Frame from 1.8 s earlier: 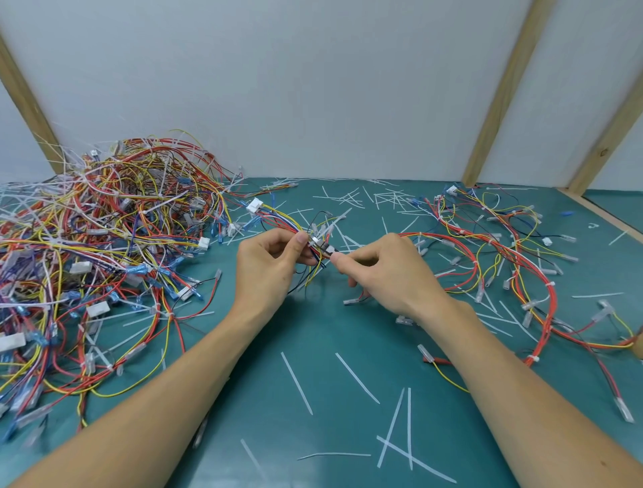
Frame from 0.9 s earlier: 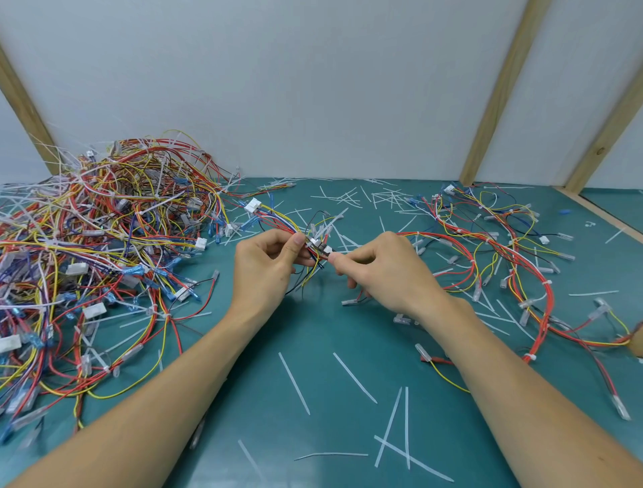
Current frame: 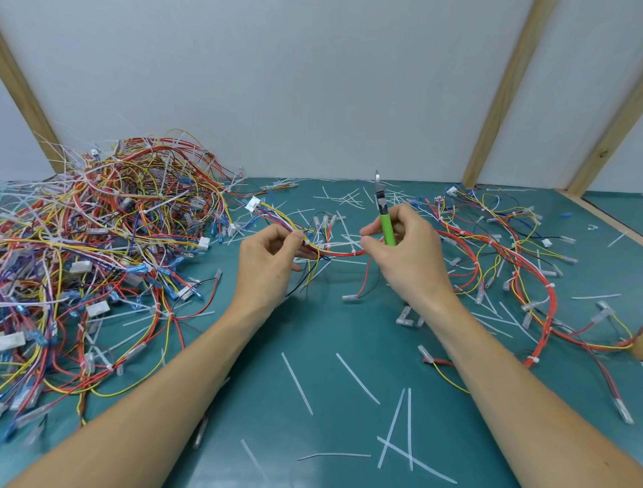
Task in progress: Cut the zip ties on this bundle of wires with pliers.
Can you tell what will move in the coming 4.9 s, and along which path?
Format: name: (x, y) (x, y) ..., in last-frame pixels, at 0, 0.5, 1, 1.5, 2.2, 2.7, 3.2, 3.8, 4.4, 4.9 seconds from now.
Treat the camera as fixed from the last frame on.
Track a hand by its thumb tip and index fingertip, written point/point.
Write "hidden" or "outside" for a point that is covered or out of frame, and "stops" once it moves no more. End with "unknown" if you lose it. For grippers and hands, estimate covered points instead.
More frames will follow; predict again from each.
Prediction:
green-handled cutting pliers: (386, 219) (405, 211) (396, 216) (377, 227) (382, 234) (380, 231) (356, 237) (377, 213) (363, 244) (361, 244)
zip-tied bundle of red and yellow wires: (347, 255) (351, 252) (351, 248) (343, 244) (342, 242) (341, 240) (323, 232) (328, 234) (327, 240) (326, 243)
left hand: (297, 234)/(303, 247) (296, 230)/(300, 245) (296, 224)/(305, 232) (289, 221)/(297, 231) (295, 224)/(299, 242) (335, 250)/(347, 245) (317, 232)/(323, 236) (307, 230)/(308, 234) (312, 235)/(313, 241) (309, 239)/(311, 249)
right hand: (365, 238)/(375, 232) (378, 222)/(389, 224) (375, 233)/(382, 227) (354, 238)/(365, 235) (352, 244)/(365, 236) (346, 240)/(365, 230) (328, 248)/(334, 235) (359, 210)/(371, 218) (341, 250)/(349, 235) (340, 246)/(347, 241)

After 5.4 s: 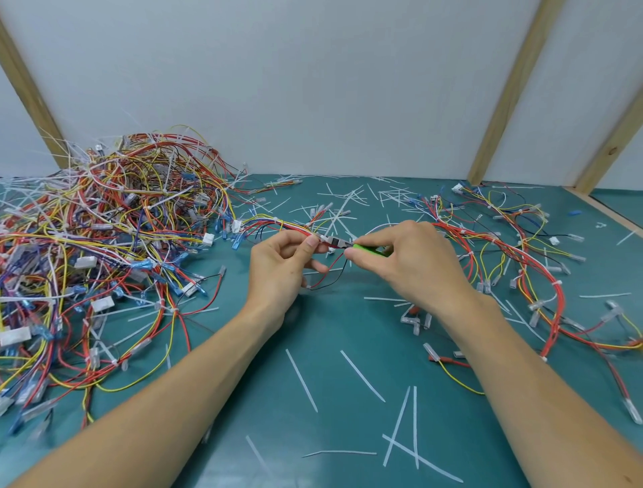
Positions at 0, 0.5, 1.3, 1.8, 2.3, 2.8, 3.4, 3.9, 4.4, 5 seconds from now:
green-handled cutting pliers: (365, 250) (358, 254) (358, 251) (375, 221) (377, 229) (373, 218) (379, 209) (360, 248) (367, 255) (374, 256)
zip-tied bundle of red and yellow wires: (334, 241) (338, 244) (339, 244) (346, 241) (350, 252) (346, 246) (342, 218) (344, 225) (344, 229) (342, 232)
left hand: (314, 236)/(316, 245) (317, 236)/(317, 245) (318, 235)/(317, 243) (344, 250)/(344, 253) (336, 233)/(330, 247) (333, 240)/(337, 248) (319, 224)/(318, 232) (319, 225)/(326, 233) (321, 228)/(322, 237) (320, 232)/(317, 242)
right hand: (346, 246)/(351, 244) (352, 230)/(376, 265) (353, 228)/(374, 261) (352, 222)/(351, 229) (356, 233)/(356, 233) (354, 230)/(355, 226) (381, 193)/(371, 219) (353, 228)/(358, 258) (356, 230)/(357, 261) (363, 230)/(363, 261)

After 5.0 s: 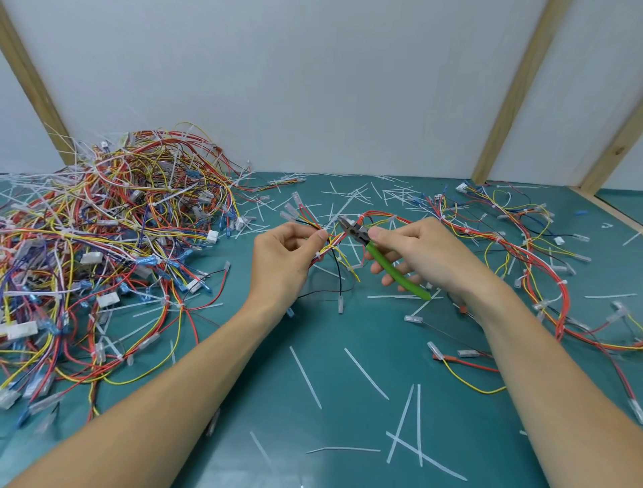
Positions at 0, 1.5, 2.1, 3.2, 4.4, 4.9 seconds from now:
green-handled cutting pliers: (379, 255) (365, 249) (364, 248) (371, 249) (404, 216) (378, 221)
zip-tied bundle of red and yellow wires: (347, 230) (356, 228) (353, 228) (356, 229) (359, 232) (346, 248)
right hand: (368, 228)/(367, 259) (357, 231)/(370, 266) (353, 234)/(373, 265) (353, 236)/(398, 266) (381, 225)/(385, 226) (352, 249)/(362, 239)

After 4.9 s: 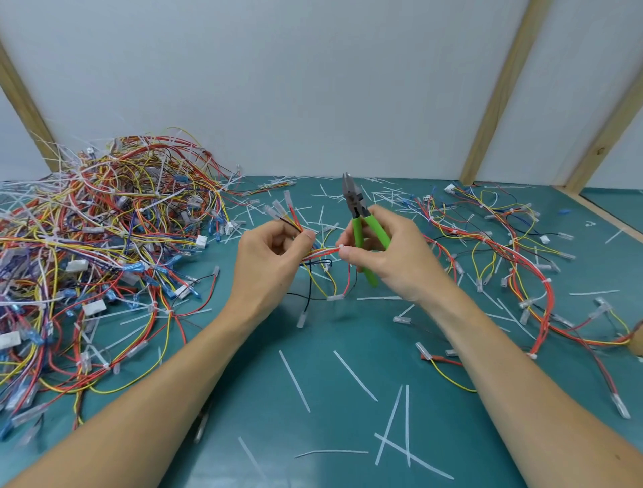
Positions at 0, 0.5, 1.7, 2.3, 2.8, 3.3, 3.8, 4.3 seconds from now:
green-handled cutting pliers: (365, 223) (368, 219) (371, 226) (362, 239) (360, 247) (361, 247) (356, 253) (358, 260)
zip-tied bundle of red and yellow wires: (334, 251) (339, 238) (328, 238) (311, 241) (314, 242) (310, 242) stops
left hand: (311, 228)/(305, 249) (333, 242)/(335, 235) (307, 225)/(318, 244) (293, 229)/(302, 240) (300, 232)/(308, 241) (301, 232)/(311, 243) stops
right hand: (340, 252)/(349, 241) (342, 234)/(353, 231) (347, 246)/(356, 239) (337, 237)/(367, 241) (341, 248)/(351, 239) (340, 247)/(349, 236) (337, 254)/(344, 247) (338, 257)/(343, 254)

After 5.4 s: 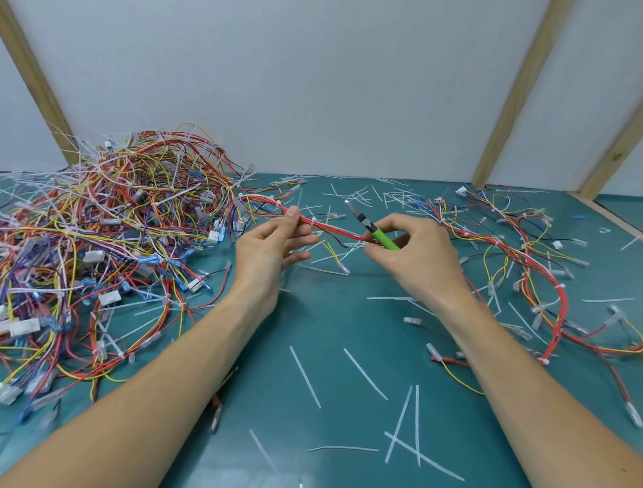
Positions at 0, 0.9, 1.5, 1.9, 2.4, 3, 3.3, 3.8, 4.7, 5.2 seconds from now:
green-handled cutting pliers: (380, 235) (383, 240) (397, 222) (362, 230) (354, 241) (372, 249) (369, 250) (365, 255) (363, 259) (363, 260)
zip-tied bundle of red and yellow wires: (320, 225) (312, 204) (289, 214) (281, 215) (287, 226) (271, 222) stops
left hand: (297, 208)/(305, 222) (345, 245)/(355, 234) (324, 225)/(323, 237) (309, 222)/(308, 236) (316, 226)/(330, 239) (297, 233)/(304, 262) (306, 229)/(313, 257) (311, 233)/(314, 262) stops
right hand: (364, 244)/(368, 237) (358, 255)/(356, 252) (388, 213)/(375, 226) (364, 218)/(345, 237) (363, 224)/(337, 246) (358, 249)/(364, 252) (352, 254)/(360, 247) (349, 258)/(356, 250) (343, 255)/(357, 270) (345, 254)/(354, 268)

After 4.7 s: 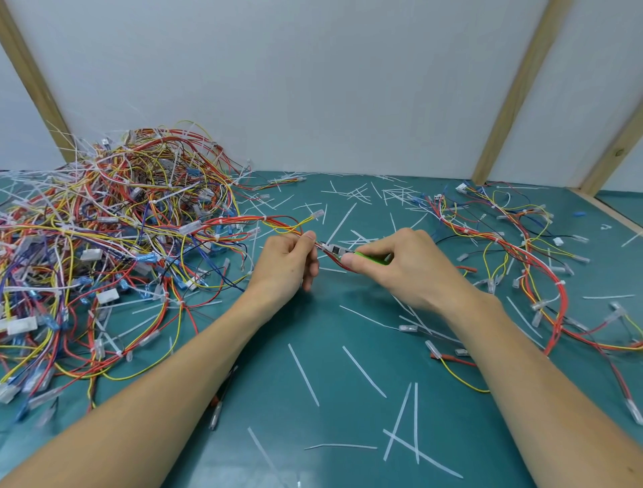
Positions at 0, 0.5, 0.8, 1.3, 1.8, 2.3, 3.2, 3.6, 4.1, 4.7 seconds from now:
green-handled cutting pliers: (362, 257) (361, 257) (363, 257) (362, 256) (399, 222) (370, 238) (377, 232) (376, 242) (418, 195) (380, 291)
zip-tied bundle of red and yellow wires: (273, 221) (273, 222) (272, 221) (272, 222) (265, 218) (259, 215) (273, 198) (278, 196) (257, 179) (248, 185)
left hand: (310, 231)/(313, 260) (310, 231)/(313, 260) (310, 231)/(312, 261) (309, 231)/(312, 260) (303, 226)/(304, 252) (273, 216)/(266, 233) (311, 205)/(315, 227) (346, 246)/(349, 248) (311, 220)/(312, 228) (293, 219)/(294, 225)
right hand: (342, 253)/(356, 267) (343, 251)/(352, 265) (345, 250)/(356, 259) (346, 249)/(348, 260) (375, 234)/(384, 235) (355, 261)/(353, 248) (352, 248)/(358, 243) (349, 258)/(349, 260) (398, 192)/(399, 196) (368, 214)/(381, 261)

